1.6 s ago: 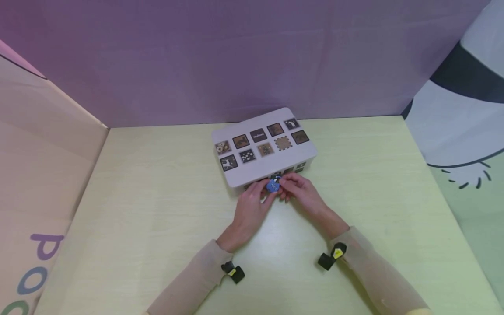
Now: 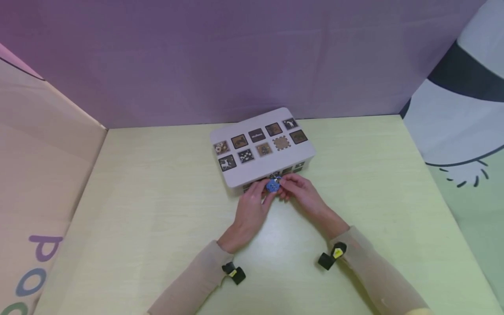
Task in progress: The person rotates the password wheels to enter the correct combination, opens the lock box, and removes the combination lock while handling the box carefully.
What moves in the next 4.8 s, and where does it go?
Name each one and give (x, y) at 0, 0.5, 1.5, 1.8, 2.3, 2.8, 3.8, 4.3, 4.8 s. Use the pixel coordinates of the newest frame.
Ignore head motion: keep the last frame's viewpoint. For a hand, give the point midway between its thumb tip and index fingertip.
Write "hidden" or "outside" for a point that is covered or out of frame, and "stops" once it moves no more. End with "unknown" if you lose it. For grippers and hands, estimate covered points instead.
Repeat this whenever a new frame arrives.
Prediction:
small blue combination padlock: (273, 186) (273, 186) (273, 190) (273, 191) (272, 194) (269, 198) (265, 199) (262, 202) (261, 203)
left hand: (275, 187) (274, 187) (274, 192) (273, 192) (271, 194) (270, 197) (265, 203) (264, 205) (262, 206)
right hand: (281, 183) (281, 183) (281, 186) (281, 187) (279, 190) (277, 192) (269, 199) (265, 203) (265, 203)

